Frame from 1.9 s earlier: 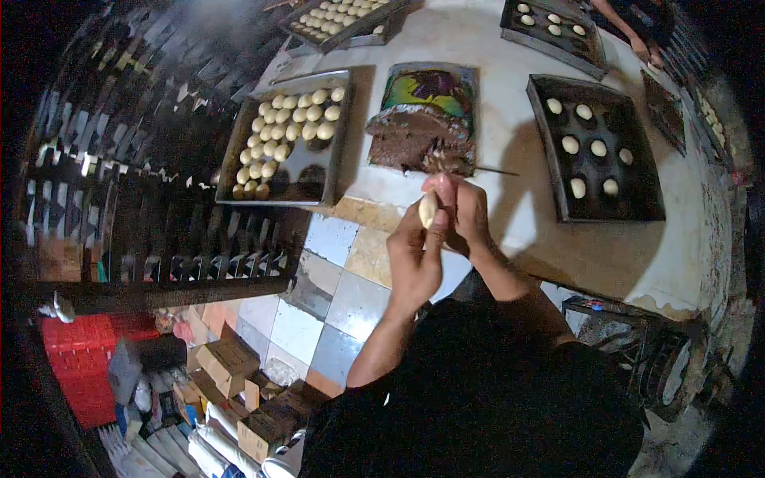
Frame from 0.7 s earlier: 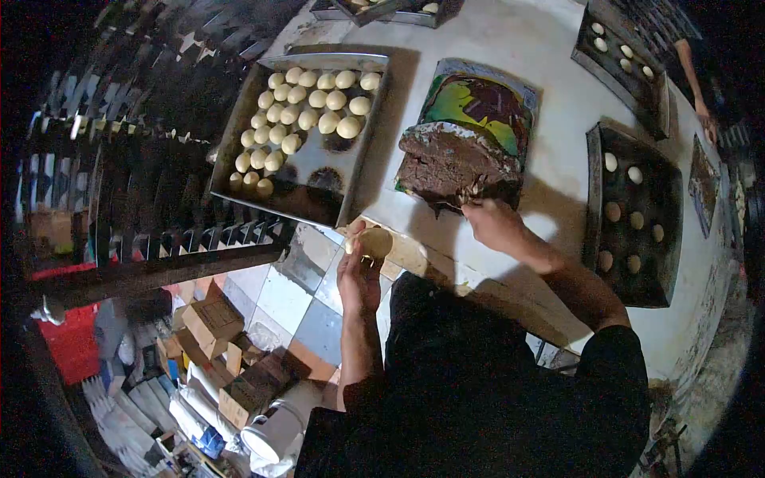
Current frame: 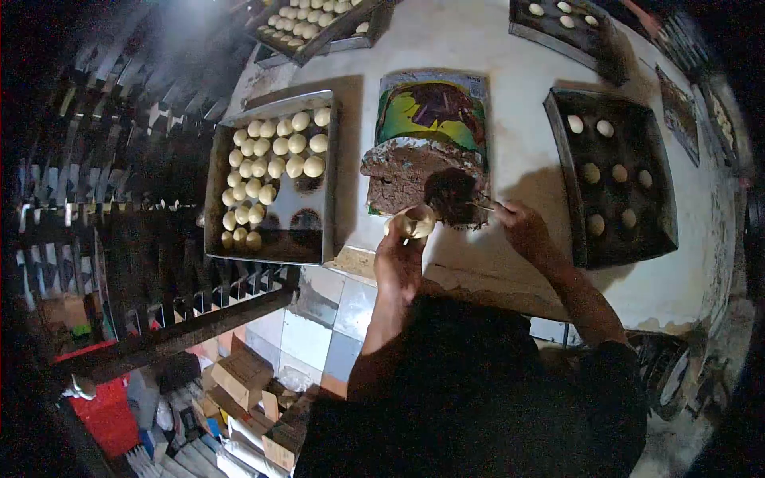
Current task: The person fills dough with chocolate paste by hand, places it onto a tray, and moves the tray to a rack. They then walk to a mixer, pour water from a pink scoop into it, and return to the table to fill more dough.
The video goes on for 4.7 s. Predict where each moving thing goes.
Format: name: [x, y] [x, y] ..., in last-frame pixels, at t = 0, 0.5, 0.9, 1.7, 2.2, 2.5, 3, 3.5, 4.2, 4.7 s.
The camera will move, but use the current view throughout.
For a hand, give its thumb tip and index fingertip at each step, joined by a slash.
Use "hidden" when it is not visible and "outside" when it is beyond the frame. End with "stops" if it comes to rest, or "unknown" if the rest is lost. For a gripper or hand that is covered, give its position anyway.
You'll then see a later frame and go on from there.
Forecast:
pale dough ball: [414, 222] [342, 289] [340, 383] [506, 324] [589, 211] [561, 199] [574, 205] [626, 186] [638, 135] [635, 135]
metal spoon: [480, 204] [503, 212] stops
left hand: [391, 223]/[408, 210] [344, 344]/[299, 315] [321, 426]/[306, 425] [580, 381]/[535, 306] [599, 195]/[594, 201] [608, 192]/[600, 191] [615, 189]/[603, 190] [632, 193]/[624, 171] [484, 201]/[472, 185] [275, 193]/[265, 201]
right hand: [503, 220]/[494, 204] [332, 342]/[326, 328] [318, 440]/[308, 418] [556, 364]/[573, 357] [660, 209]/[657, 188] [675, 188]/[652, 167] [636, 189]/[636, 166] [644, 165]/[645, 152] [639, 133]/[644, 118] [561, 206]/[563, 190]

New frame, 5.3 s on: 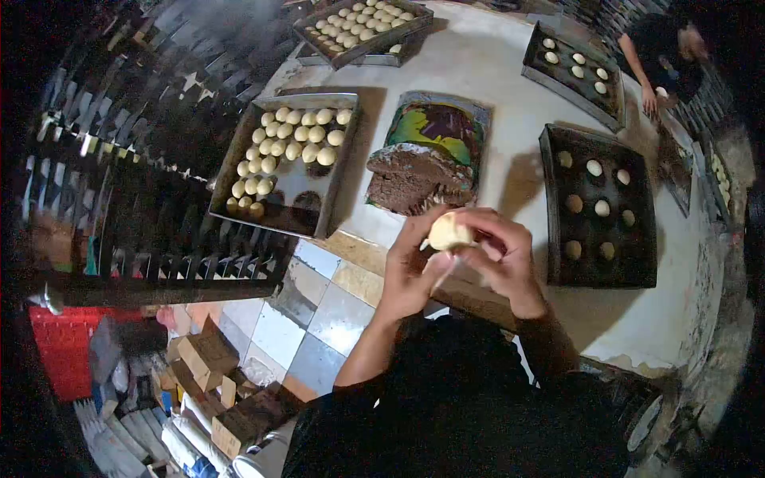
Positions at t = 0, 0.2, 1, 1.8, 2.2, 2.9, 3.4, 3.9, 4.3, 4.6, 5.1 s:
pale dough ball: [448, 231] [461, 249] [326, 417] [364, 266] [355, 243] [404, 217] [320, 284] [292, 411] [351, 412] [513, 325] [639, 249]
metal spoon: [486, 224] [486, 224] [486, 224] [476, 221] [455, 204] [462, 216] [485, 223] stops
left hand: [451, 244]/[430, 204] [464, 262]/[457, 233] [332, 430]/[312, 412] [343, 265]/[363, 259] [341, 242]/[352, 234] [382, 210]/[399, 204] [345, 299]/[306, 272] [310, 421]/[293, 413] [346, 426]/[355, 397] [533, 337]/[525, 299] [661, 270]/[643, 217]
right hand: [456, 253]/[457, 215] [480, 262]/[476, 245] [317, 432]/[313, 417] [487, 230]/[484, 210] [469, 217]/[458, 198] [467, 231]/[463, 217] [319, 306]/[325, 281] [298, 429]/[298, 414] [362, 425]/[365, 406] [523, 350]/[541, 332] [643, 272]/[653, 258]

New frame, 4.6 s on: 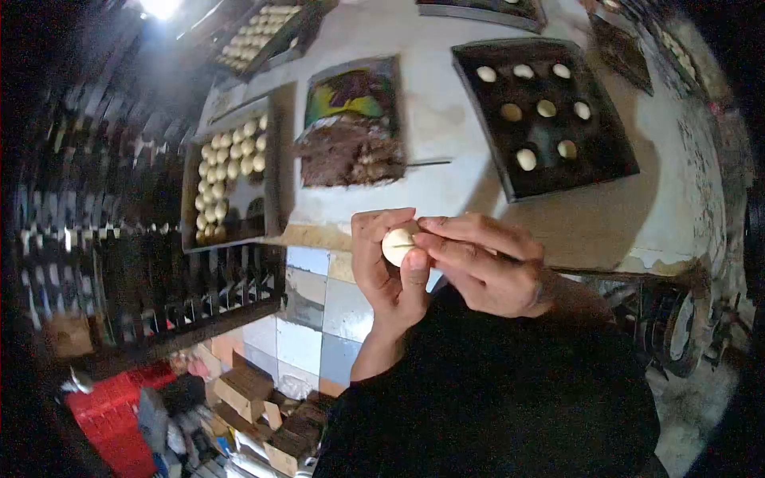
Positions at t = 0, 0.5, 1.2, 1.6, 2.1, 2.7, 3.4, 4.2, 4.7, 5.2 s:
pale dough ball: [399, 246] [558, 115] [562, 159] [603, 143] [599, 140] hidden hidden hidden hidden hidden
left hand: [414, 251]/[410, 213] [601, 126]/[547, 75] [570, 184]/[561, 169] [574, 155]/[566, 131] [426, 174]/[414, 168] [339, 452]/[335, 448] [419, 445]/[423, 441] outside outside outside
right hand: [426, 272]/[428, 243] [580, 138]/[585, 116] [579, 144]/[579, 120] [597, 148]/[602, 139] [591, 137]/[603, 109] [348, 356]/[344, 349] [288, 398]/[288, 391] outside outside outside

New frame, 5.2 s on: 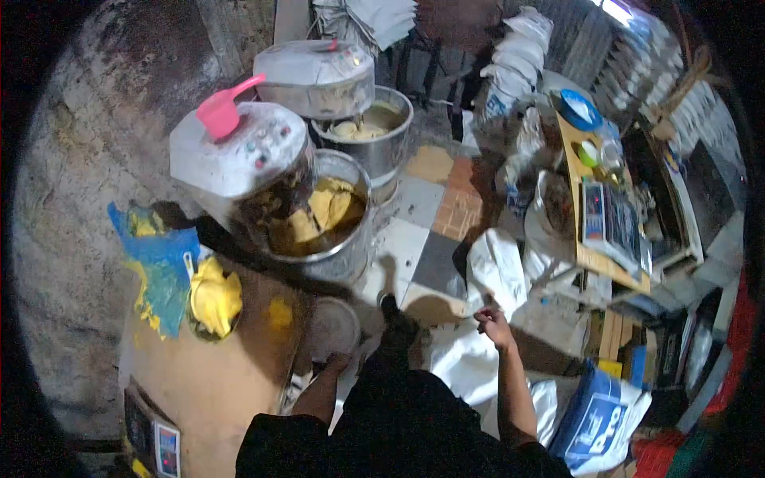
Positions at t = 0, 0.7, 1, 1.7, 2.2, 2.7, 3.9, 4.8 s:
pink plastic scoop: [220, 112] [220, 112] [220, 112] [223, 110] [301, 68] [372, 90] [380, 109] [380, 114]
left hand: [351, 352]/[345, 354] [354, 285]/[356, 285] [388, 289]/[388, 290] [388, 267]/[387, 264] [426, 223]/[423, 225] [427, 203]/[428, 205] stops
right hand: [479, 313]/[478, 316] [372, 96]/[376, 101] [280, 65]/[279, 67] [232, 86]/[244, 89] [316, 46]/[325, 53] [383, 72]/[384, 75] [392, 93]/[394, 96] [393, 99]/[389, 99]

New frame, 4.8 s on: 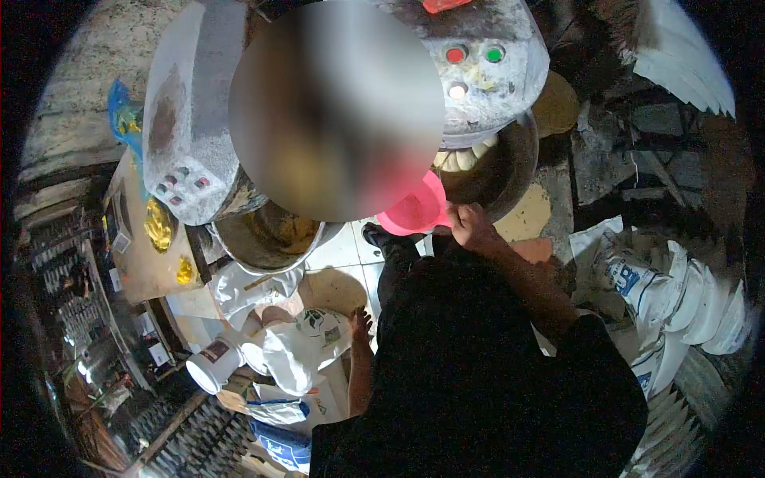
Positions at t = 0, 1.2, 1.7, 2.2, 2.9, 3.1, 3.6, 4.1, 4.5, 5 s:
pink plastic scoop: [412, 203] [409, 206] [407, 210] [403, 211] [380, 207] [330, 194] [141, 185] [122, 168] [143, 122] hidden
left hand: [358, 307]/[361, 306] [359, 307]/[361, 306] [358, 308]/[364, 306] [361, 310]/[365, 308] [342, 311]/[346, 307] [335, 310]/[340, 308] [354, 349]/[359, 346] [329, 374]/[332, 372] [315, 354]/[320, 352] [267, 349]/[274, 348]
right hand: [448, 217]/[446, 208] [452, 221]/[445, 204] [448, 219]/[442, 205] [441, 215]/[444, 213] [422, 204]/[428, 207] [384, 175]/[401, 174] [151, 125]/[192, 126] [127, 130]/[141, 134] [134, 83]/[147, 75] [76, 211]/[76, 202]

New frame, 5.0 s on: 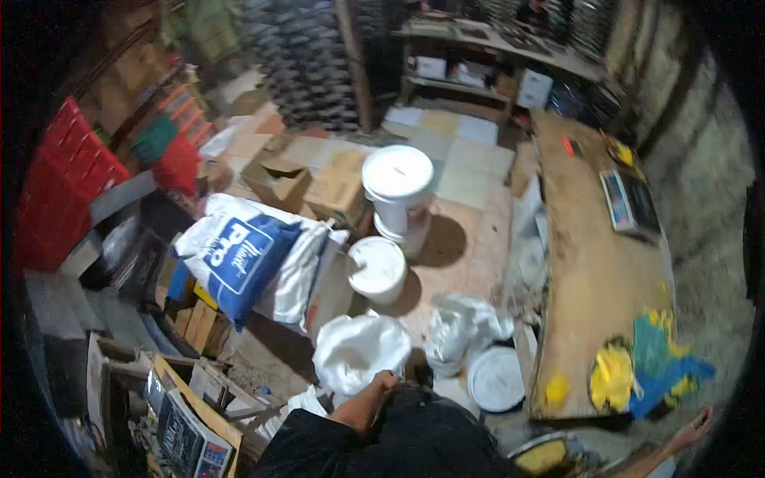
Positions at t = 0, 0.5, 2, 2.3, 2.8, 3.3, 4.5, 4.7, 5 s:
empty dark metal baking tray: hidden hidden hidden hidden [333, 12] [333, 12] [482, 18] [505, 21] [513, 24]
left hand: [400, 375]/[395, 378] [362, 283]/[363, 283] [449, 96]/[443, 102] [443, 70]/[439, 74] [422, 39]/[415, 40] [348, 4]/[346, 7] [460, 9]/[459, 10] [470, 10]/[468, 8] [464, 13]/[462, 11]
right hand: [705, 411]/[708, 405] [588, 174]/[591, 178] [492, 56]/[493, 54] [486, 47]/[488, 47] [486, 38]/[487, 40] [446, 11]/[446, 12] [492, 25]/[493, 25] [512, 36]/[517, 38] [522, 41]/[527, 45]

